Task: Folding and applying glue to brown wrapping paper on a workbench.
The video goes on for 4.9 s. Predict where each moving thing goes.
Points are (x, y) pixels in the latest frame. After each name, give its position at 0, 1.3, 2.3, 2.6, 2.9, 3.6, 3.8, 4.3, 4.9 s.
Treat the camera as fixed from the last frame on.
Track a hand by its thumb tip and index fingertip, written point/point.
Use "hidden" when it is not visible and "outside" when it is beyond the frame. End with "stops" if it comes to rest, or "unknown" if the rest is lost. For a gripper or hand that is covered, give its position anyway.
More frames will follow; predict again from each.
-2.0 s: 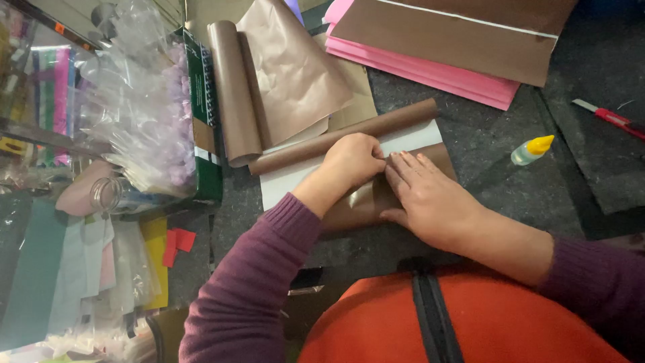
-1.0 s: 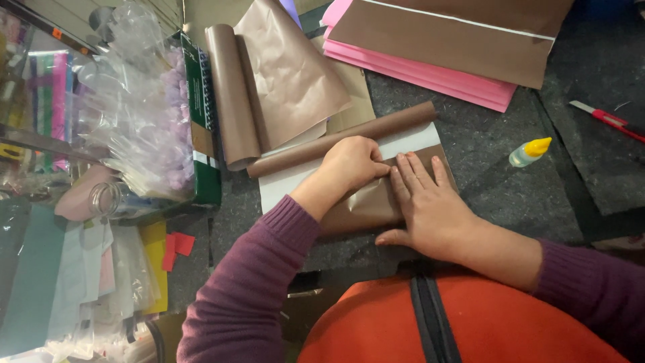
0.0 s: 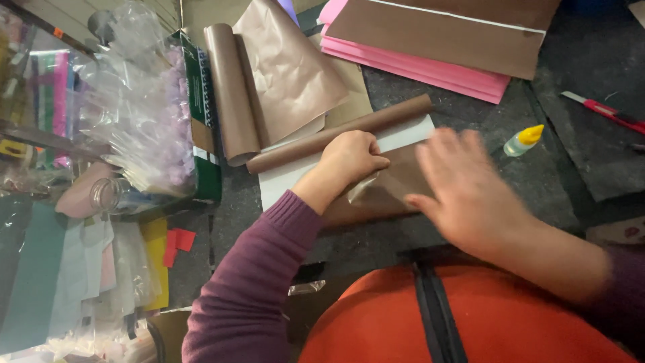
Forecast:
folded brown wrapping paper sheet: (353, 167) (353, 174) (359, 179) (359, 182) (361, 182) (358, 183) (354, 184) (351, 175) (348, 171)
left hand: (386, 165)/(373, 160) (286, 198)/(280, 192) (396, 223)/(346, 177) (366, 227)/(320, 183) (324, 225)/(278, 189) (368, 230)/(317, 187) (347, 232)/(292, 194) (348, 203)/(328, 154) (334, 208)/(312, 152)
right hand: (409, 202)/(424, 148) (378, 217)/(379, 152) (383, 221)/(382, 153) (381, 221)/(384, 151) (379, 222)/(386, 151) (383, 223)/(385, 151) (385, 223)/(393, 150) (388, 222)/(398, 149) (412, 223)/(430, 155)

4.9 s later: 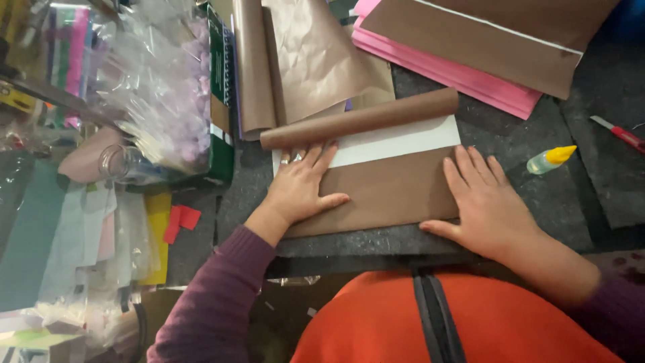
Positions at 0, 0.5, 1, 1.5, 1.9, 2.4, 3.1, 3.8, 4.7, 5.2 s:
folded brown wrapping paper sheet: (367, 166) (358, 164) (352, 156) (347, 154) (347, 149) (345, 150) stops
small glue bottle with yellow nozzle: (549, 160) (549, 160) (465, 160) (382, 160) (385, 160) (376, 162) (454, 154) (470, 150) (438, 155) (420, 155)
left hand: (347, 202)/(331, 144) (341, 198)/(325, 142) (339, 190)/(321, 136) (332, 190)/(319, 135) stops
right hand: (426, 226)/(452, 160) (543, 163)/(593, 139) unknown

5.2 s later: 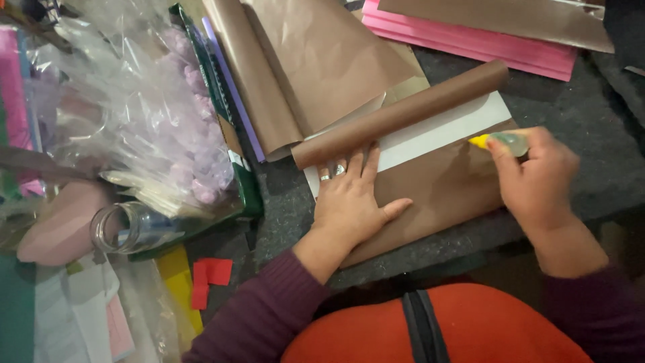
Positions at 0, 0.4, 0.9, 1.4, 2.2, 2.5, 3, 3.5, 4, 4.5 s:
small glue bottle with yellow nozzle: (502, 143) (474, 154) (437, 165) (401, 181) (529, 138) (526, 136) (501, 146) (431, 170) (414, 175) (395, 173)
left hand: (409, 204)/(370, 143) (409, 204)/(369, 142) (406, 204)/(368, 144) (404, 204)/(363, 142) (400, 211)/(363, 144) (401, 211)/(365, 143) (398, 209)/(362, 142) (399, 208)/(361, 143) (355, 214)/(337, 159) (349, 216)/(325, 163)
right hand: (483, 146)/(500, 149) (465, 151)/(480, 155) (419, 169)/(431, 162) (398, 179)/(411, 170) (522, 136)/(533, 143) (525, 134)/(539, 138) (486, 146)/(504, 149) (425, 169)/(438, 166) (406, 177)/(415, 168) (383, 176)/(400, 172)

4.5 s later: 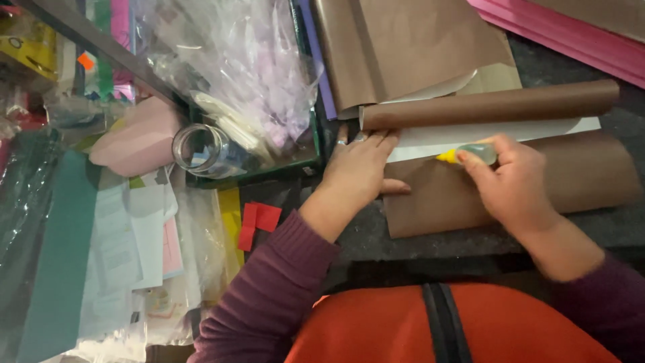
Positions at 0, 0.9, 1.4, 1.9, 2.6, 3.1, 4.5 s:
folded brown wrapping paper sheet: (499, 149) (497, 148) (494, 146) (496, 149) (496, 147) (497, 146) (485, 154)
small glue bottle with yellow nozzle: (470, 155) (411, 158) (431, 155) (484, 153) (409, 159) (510, 142) outside
left hand: (407, 191)/(394, 134) (394, 169)/(386, 126) (405, 190)/(386, 128) (405, 192)/(387, 124) (406, 188)/(387, 127) (405, 191)/(388, 123) (398, 193)/(380, 123)
right hand: (457, 156)/(474, 155) (400, 160)/(415, 155) (421, 159)/(439, 155) (474, 151)/(490, 154) (400, 162)/(414, 153) (493, 145)/(508, 149) (629, 133)/(639, 141)

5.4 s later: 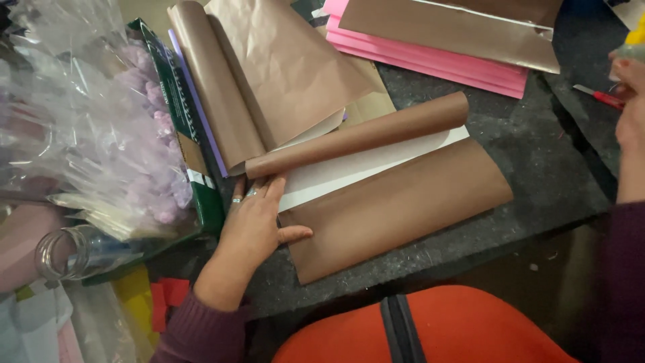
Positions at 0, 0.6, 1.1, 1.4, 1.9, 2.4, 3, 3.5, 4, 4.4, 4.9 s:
folded brown wrapping paper sheet: (375, 179) (378, 181) (383, 186) (384, 186) (387, 167) (386, 164) (387, 168) (389, 172) (397, 179) (400, 185) (401, 184)
small glue bottle with yellow nozzle: (630, 52) (607, 57) (612, 72) stops
left hand: (309, 233)/(279, 167) (310, 236)/(281, 171) (311, 239)/(284, 174) (312, 238)/(285, 177) (311, 241)/(286, 182) (309, 241)/(294, 183) (311, 235)/(297, 188) (319, 231)/(295, 188) (319, 233)/(297, 190) (320, 236)/(295, 194) (321, 235)/(299, 196)
right hand: (618, 69)/(617, 59) (592, 69)/(588, 70) unknown

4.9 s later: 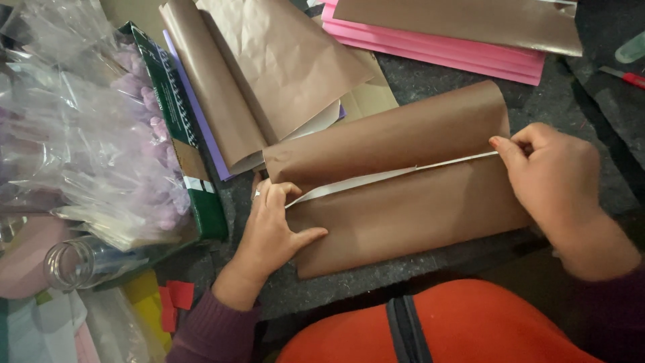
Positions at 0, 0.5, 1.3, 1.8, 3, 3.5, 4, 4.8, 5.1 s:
right hand: (494, 142)/(513, 153) (498, 138)/(509, 151) (491, 140)/(512, 146) (493, 162)/(500, 143) (495, 168)/(503, 143) stops

